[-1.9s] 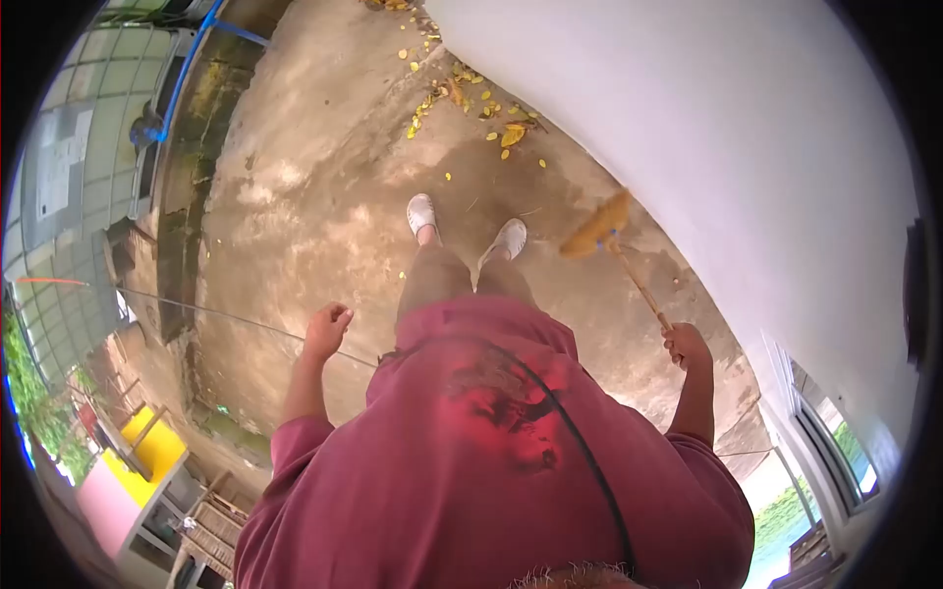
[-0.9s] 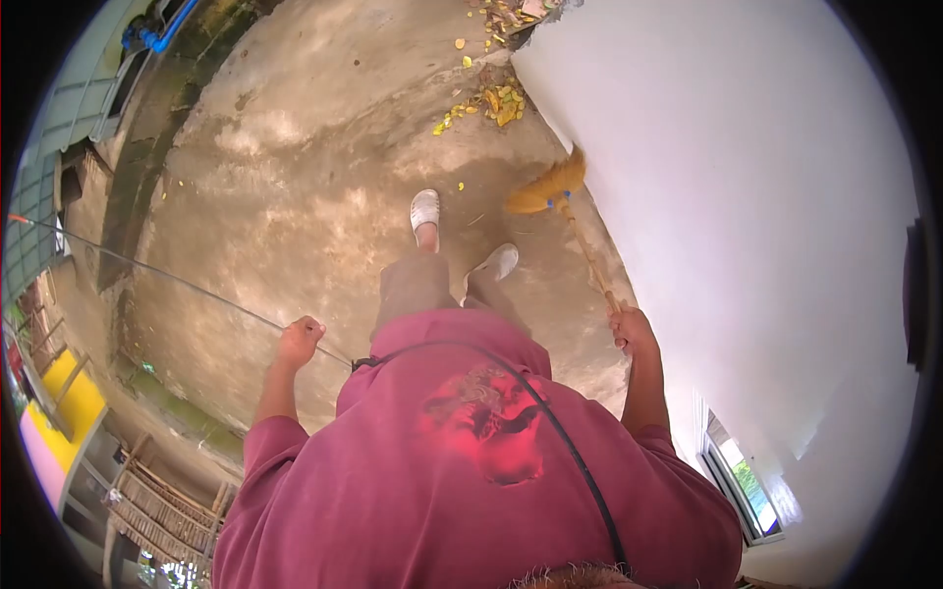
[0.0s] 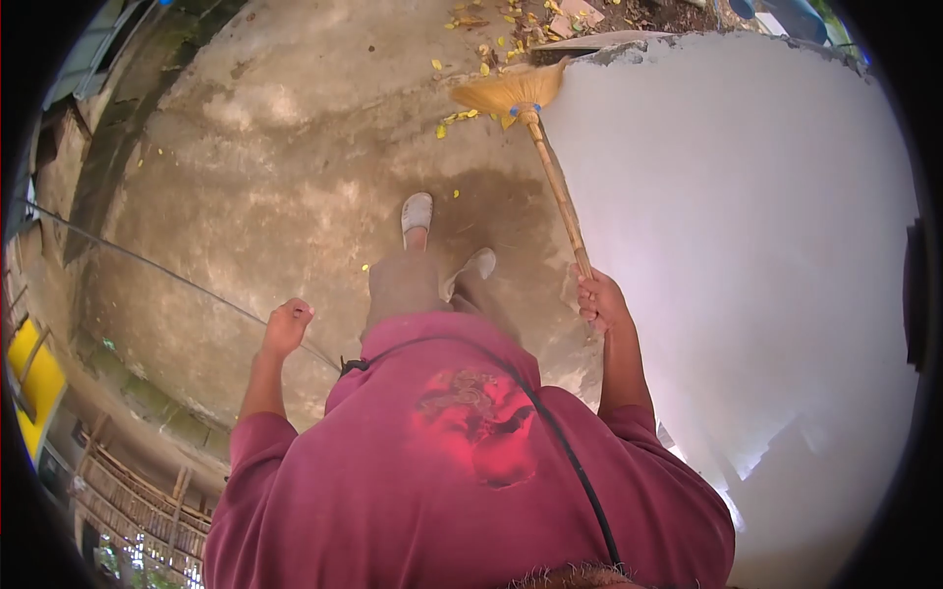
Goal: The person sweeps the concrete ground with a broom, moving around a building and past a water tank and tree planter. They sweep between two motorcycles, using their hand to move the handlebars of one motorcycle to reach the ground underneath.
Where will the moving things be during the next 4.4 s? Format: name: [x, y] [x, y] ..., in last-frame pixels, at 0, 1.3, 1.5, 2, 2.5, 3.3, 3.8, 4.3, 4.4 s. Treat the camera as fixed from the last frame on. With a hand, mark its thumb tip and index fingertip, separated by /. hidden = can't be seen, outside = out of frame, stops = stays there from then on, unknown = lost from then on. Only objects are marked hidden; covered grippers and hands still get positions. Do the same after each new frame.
straw broom with wooden handle: [542, 150] [550, 135] [551, 192] [548, 147] [544, 131] [537, 307] [551, 225] [478, 176] [470, 136]
left hand: [311, 311]/[305, 311] [381, 363]/[372, 361] [390, 363]/[380, 362] [389, 360]/[380, 357] [384, 372]/[374, 371] [374, 357]/[363, 354] [308, 299]/[300, 298] [267, 297]/[262, 298] [268, 294]/[264, 294]
right hand: [581, 279]/[575, 271] [573, 244]/[569, 238] [577, 296]/[572, 291] [571, 269]/[566, 256] [561, 207]/[558, 207] [532, 346]/[533, 348] [566, 336]/[565, 338] [498, 225]/[502, 228] [490, 200]/[494, 203]

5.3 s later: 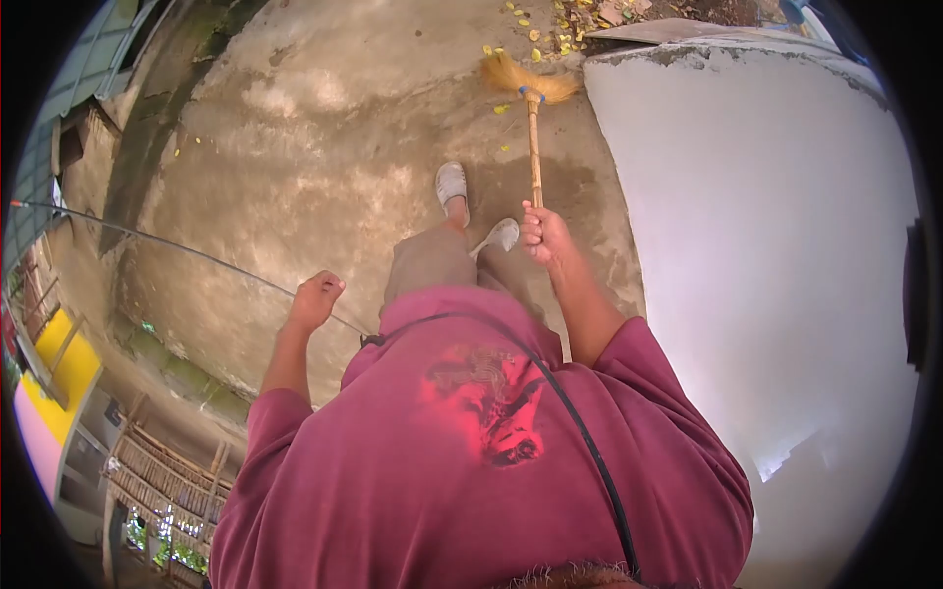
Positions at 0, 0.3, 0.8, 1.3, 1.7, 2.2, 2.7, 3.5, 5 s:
straw broom with wooden handle: [533, 128] [548, 178] [569, 127] [535, 189] [609, 128] [563, 105] [488, 66] outside outside
left hand: [342, 284]/[336, 284] [358, 285]/[351, 285] [358, 290]/[352, 291] [387, 291]/[379, 291] [449, 349]/[440, 348] [427, 298]/[417, 300] [337, 246]/[332, 249] [352, 222]/[346, 230] [218, 54]/[215, 63]
right hand: [530, 209]/[529, 207] [557, 303]/[552, 297] [550, 223]/[552, 218] [557, 237]/[563, 240] [619, 267]/[616, 258] [588, 179]/[593, 180] [518, 136]/[540, 144] [624, 59]/[632, 60] outside

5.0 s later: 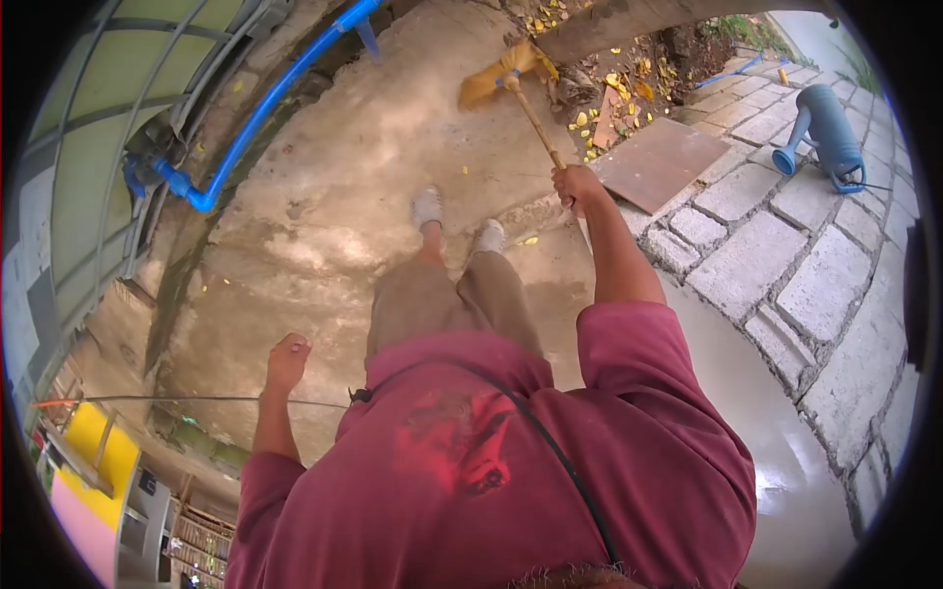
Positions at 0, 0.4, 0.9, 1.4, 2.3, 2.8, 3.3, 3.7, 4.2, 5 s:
straw broom with wooden handle: [523, 100] [538, 191] [501, 77] [448, 96] outside outside [533, 117] [590, 262] [522, 379] [570, 346]
left hand: [307, 343]/[304, 345] [336, 332]/[333, 334] [312, 360]/[309, 361] [350, 317]/[347, 319] [403, 240]/[396, 245] [275, 188]/[267, 195] [354, 73]/[340, 75] [382, 178]/[375, 164] [519, 205]/[511, 186] [604, 209]/[597, 192]
right hand: [555, 178]/[552, 177] [566, 321]/[560, 309] [515, 140]/[524, 141] [508, 212]/[504, 205] [532, 59]/[549, 61] [541, 24]/[546, 22] [521, 196]/[525, 200] [496, 347]/[495, 340] [494, 424]/[492, 423] [518, 443]/[519, 435]

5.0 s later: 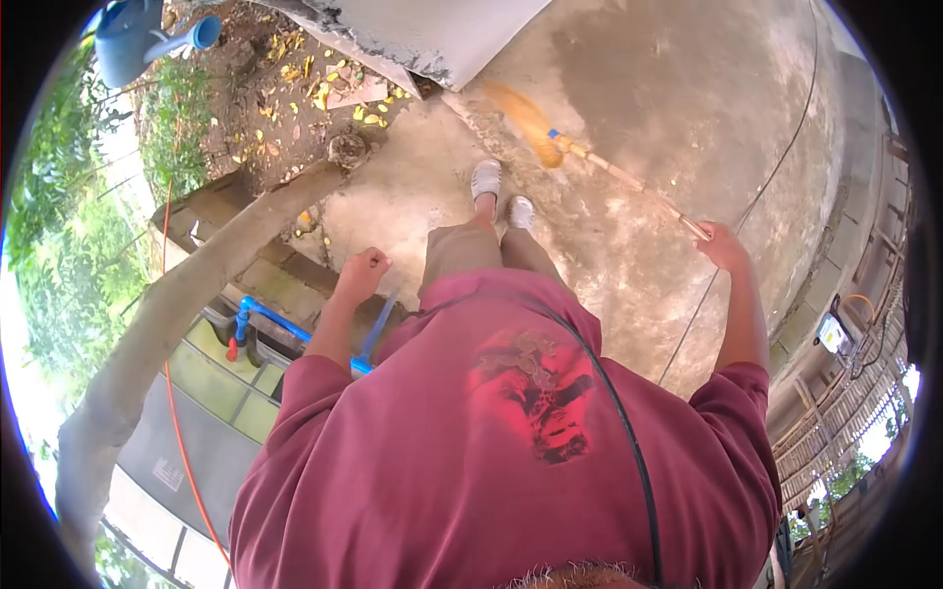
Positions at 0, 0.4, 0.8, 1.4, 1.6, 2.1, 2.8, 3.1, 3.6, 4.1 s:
straw broom with wooden handle: [582, 153] [471, 156] [485, 185] [698, 297] [706, 312] [796, 128] [807, 184] [830, 67] hidden hidden
left hand: [389, 262]/[383, 263] [374, 278]/[369, 282] [409, 234]/[397, 238] [590, 152]/[571, 148] [675, 137]/[657, 134] [693, 43]/[676, 37] outside unknown
right hand: [698, 244]/[694, 231] [523, 215]/[522, 211] [621, 264]/[620, 249] [665, 346]/[658, 349] [696, 339]/[691, 342] [788, 171]/[786, 173] [800, 177]/[804, 181] [832, 81]/[833, 82] unknown

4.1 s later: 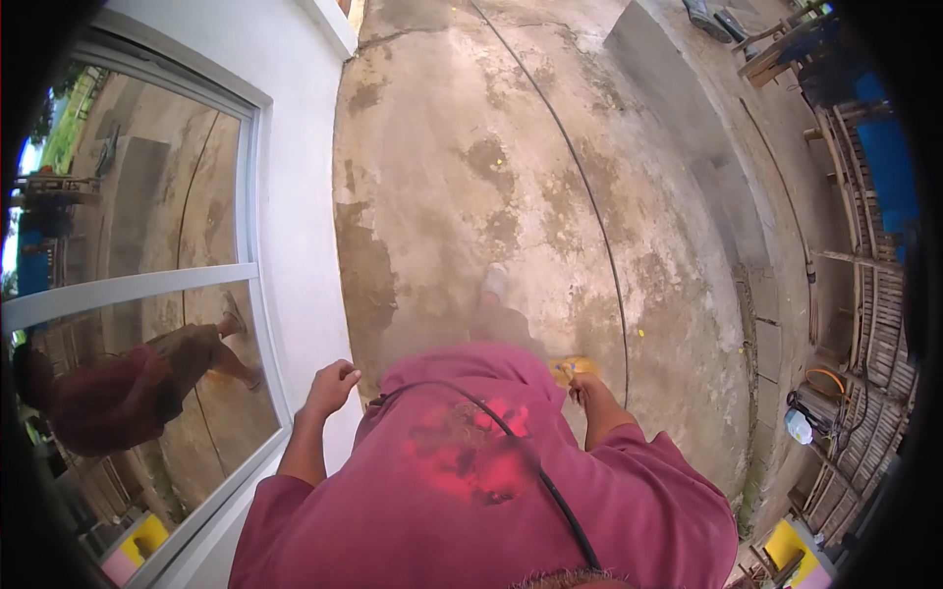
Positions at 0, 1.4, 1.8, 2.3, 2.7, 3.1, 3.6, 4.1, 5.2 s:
straw broom with wooden handle: [575, 374] [497, 54] [494, 15] [534, 85] outside outside outside outside outside
left hand: [359, 376]/[353, 375] [319, 55]/[313, 64] [327, 42]/[322, 50] [312, 2]/[307, 9] outside outside outside outside outside
right hand: [568, 384]/[566, 395] [501, 63]/[501, 64] [514, 37]/[509, 42] [525, 88]/[521, 93] outside outside outside outside outside

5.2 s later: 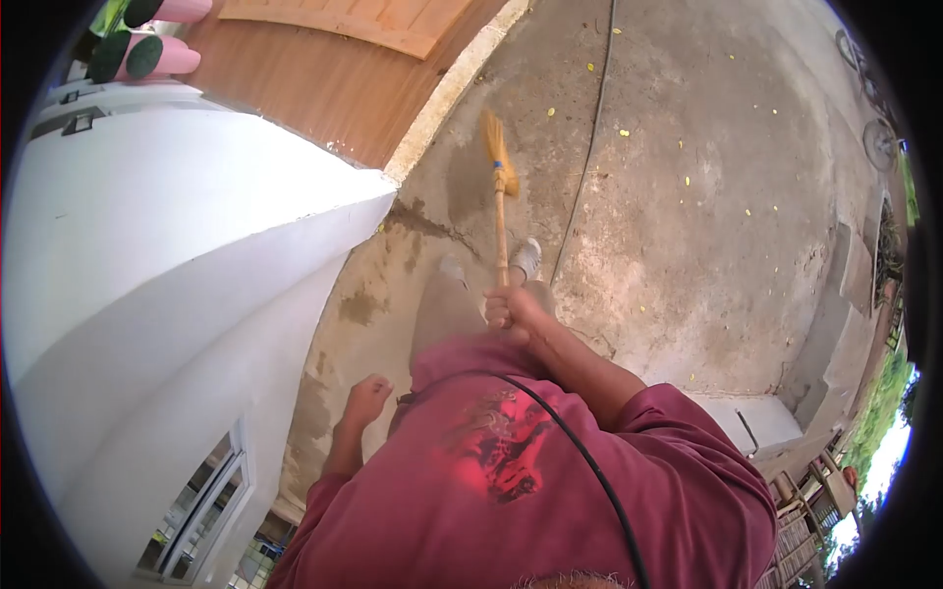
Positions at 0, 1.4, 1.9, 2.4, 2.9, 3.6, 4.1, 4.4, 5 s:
straw broom with wooden handle: [500, 199] [483, 94] [633, 21] [548, 102] outside outside outside outside outside
left hand: [390, 385]/[386, 386] [349, 182]/[343, 189] [377, 74]/[369, 84] outside [327, 2]/[319, 10] outside outside outside outside
right hand: [487, 290]/[499, 295] [489, 108]/[495, 105] [618, 95]/[620, 96] [531, 108]/[525, 112] outside outside outside outside outside

